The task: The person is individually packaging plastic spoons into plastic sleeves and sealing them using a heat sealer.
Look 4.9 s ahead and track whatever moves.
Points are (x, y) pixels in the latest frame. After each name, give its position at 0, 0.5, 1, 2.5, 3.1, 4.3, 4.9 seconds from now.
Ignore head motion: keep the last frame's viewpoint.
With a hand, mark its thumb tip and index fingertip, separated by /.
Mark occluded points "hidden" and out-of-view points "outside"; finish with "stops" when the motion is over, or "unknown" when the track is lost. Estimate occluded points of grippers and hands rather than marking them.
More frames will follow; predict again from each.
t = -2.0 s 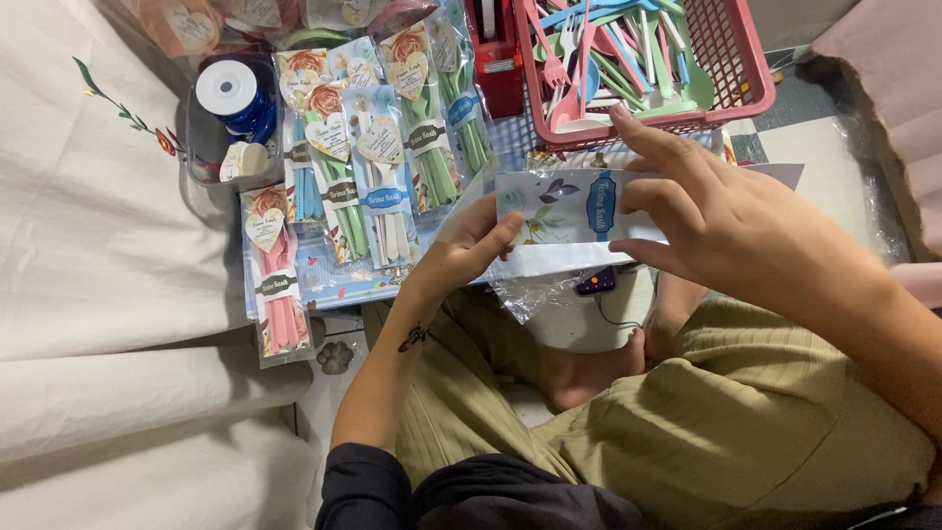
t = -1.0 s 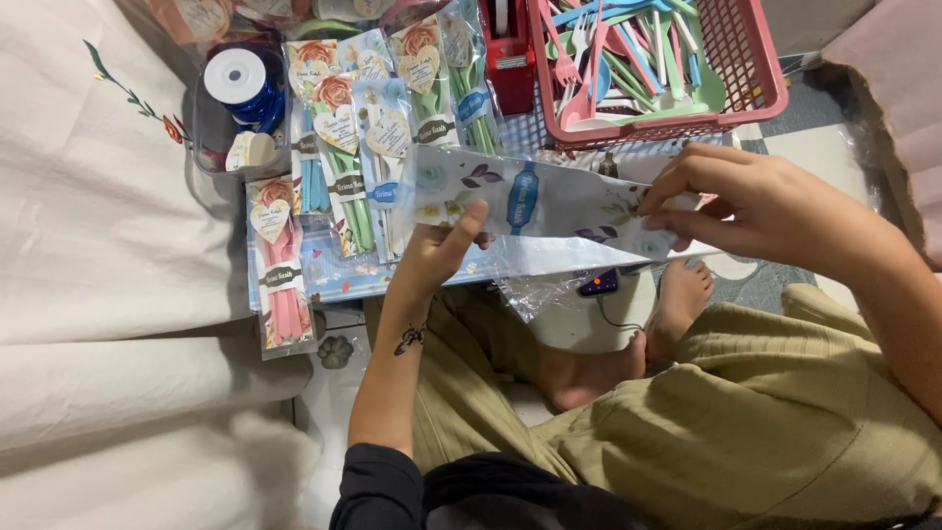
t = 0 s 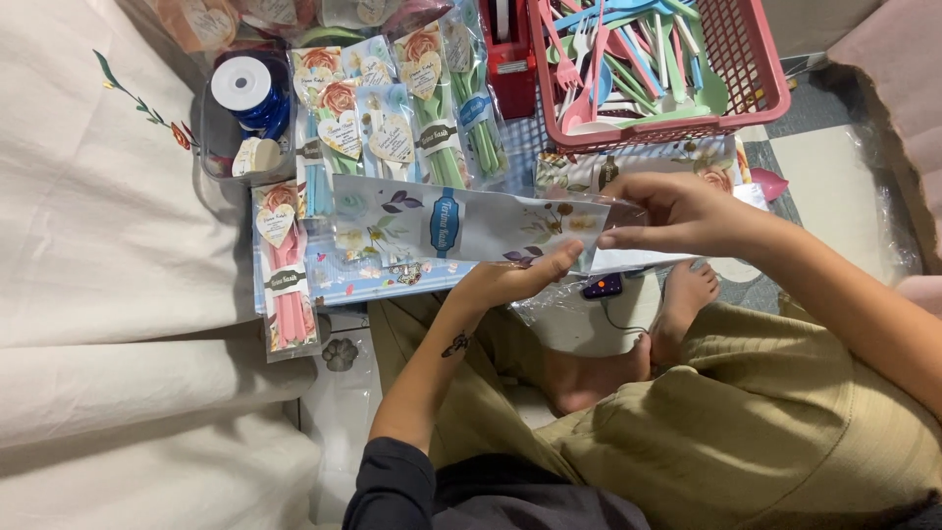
clear plastic sleeve with floral card: (474, 225) (501, 232) (479, 231) (468, 222) (483, 233) (478, 225) (493, 224)
pink plastic spoon: (589, 85) (589, 85) (589, 85) (698, 2) (757, 199) (718, 177) (680, 190)
left hand: (549, 231)/(564, 248) (468, 231)/(500, 259) (403, 227)/(431, 214) (402, 231)/(430, 216) (426, 238)/(446, 233) (431, 235)/(454, 246) (447, 235)/(466, 233)
right hand: (611, 240)/(595, 215) (611, 224)/(606, 214) (686, 167)/(680, 172) outside (826, 148)/(815, 145) (796, 153)/(793, 151) (758, 172)/(738, 166)

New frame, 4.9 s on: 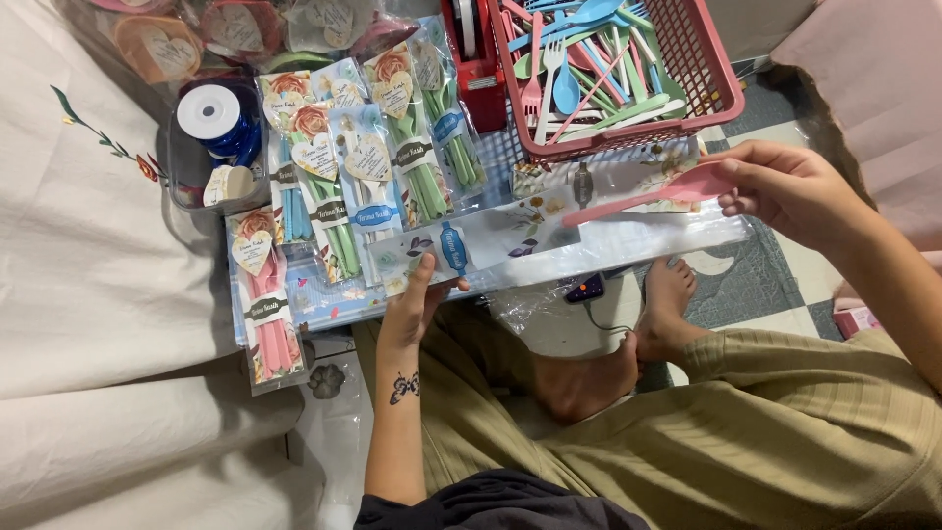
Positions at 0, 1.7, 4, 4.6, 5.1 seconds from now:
clear plastic sleeve with floral card: (478, 241) (489, 232) (456, 342) (418, 350) (462, 341)
pink plastic spoon: (655, 196) (490, 240) (446, 345) (399, 365) (436, 347)
left hand: (434, 256)/(452, 252) (447, 247)/(488, 255) (444, 339)/(502, 349) (398, 355)/(451, 346) (438, 341)/(486, 335)
right hand: (728, 175)/(708, 170) (596, 217)/(564, 204) (565, 342)/(528, 344) (590, 119)/(577, 113) (541, 71)/(524, 69)

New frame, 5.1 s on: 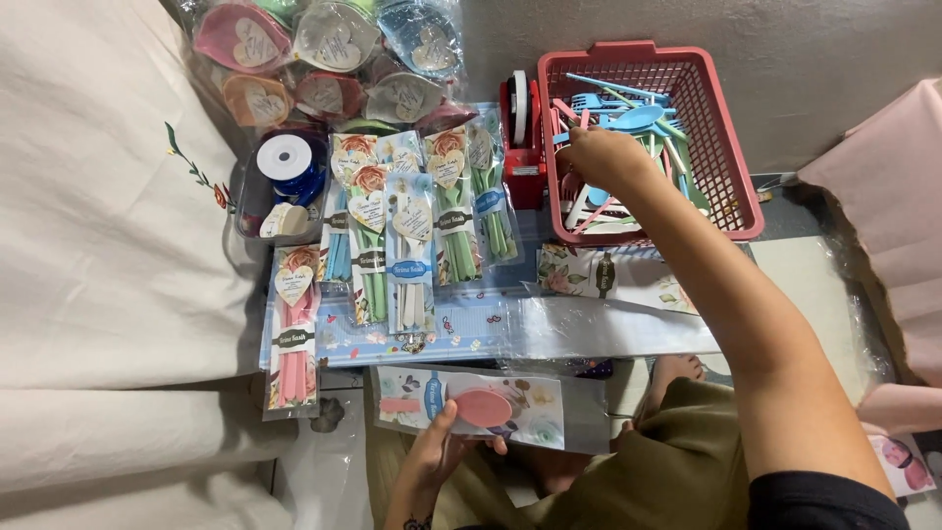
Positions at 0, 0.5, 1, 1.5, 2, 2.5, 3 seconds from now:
clear plastic sleeve with floral card: (474, 405) (455, 367) (458, 307) (471, 303) (534, 321) (502, 318) (525, 318)
pink plastic spoon: (449, 406) (436, 376) (438, 315) (453, 312) (518, 329) (480, 325) (510, 327)
pink plastic fork: (580, 135) (642, 161) (684, 298) (679, 293) (607, 317) (592, 316) (577, 320)
left hand: (451, 402)/(497, 403) (436, 373)/(487, 393) (442, 305)/(489, 302) (458, 304)/(495, 307) (551, 338)/(543, 364) (459, 316)/(499, 281) (479, 317)/(520, 285)
right hand: (583, 167)/(568, 162) (656, 143)/(646, 128) (766, 292)/(737, 272) (764, 302)/(736, 276) (681, 313)/(687, 308) (662, 316)/(670, 310) (647, 319)/(650, 316)

